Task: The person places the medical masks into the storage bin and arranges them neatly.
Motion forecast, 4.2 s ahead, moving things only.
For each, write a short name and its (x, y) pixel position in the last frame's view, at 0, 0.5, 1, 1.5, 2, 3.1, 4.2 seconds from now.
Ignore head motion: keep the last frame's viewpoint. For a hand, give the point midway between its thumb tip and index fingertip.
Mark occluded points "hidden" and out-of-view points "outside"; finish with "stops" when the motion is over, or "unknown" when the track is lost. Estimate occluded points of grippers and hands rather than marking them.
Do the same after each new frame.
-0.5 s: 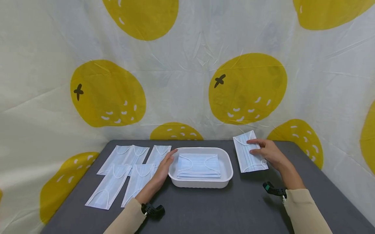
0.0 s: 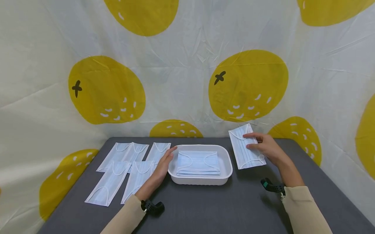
light blue medical mask: (247, 147) (244, 145) (242, 145) (239, 145) (239, 147) (230, 147) (220, 144)
right hand: (248, 141) (246, 140) (244, 140) (242, 140) (241, 141) (232, 142) (220, 139)

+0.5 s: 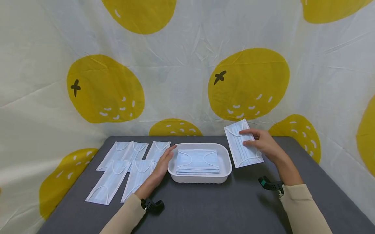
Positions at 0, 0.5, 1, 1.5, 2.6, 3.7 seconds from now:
light blue medical mask: (243, 144) (241, 144) (239, 144) (238, 145) (229, 146) (219, 143)
right hand: (245, 138) (243, 138) (241, 138) (240, 139) (231, 140) (220, 137)

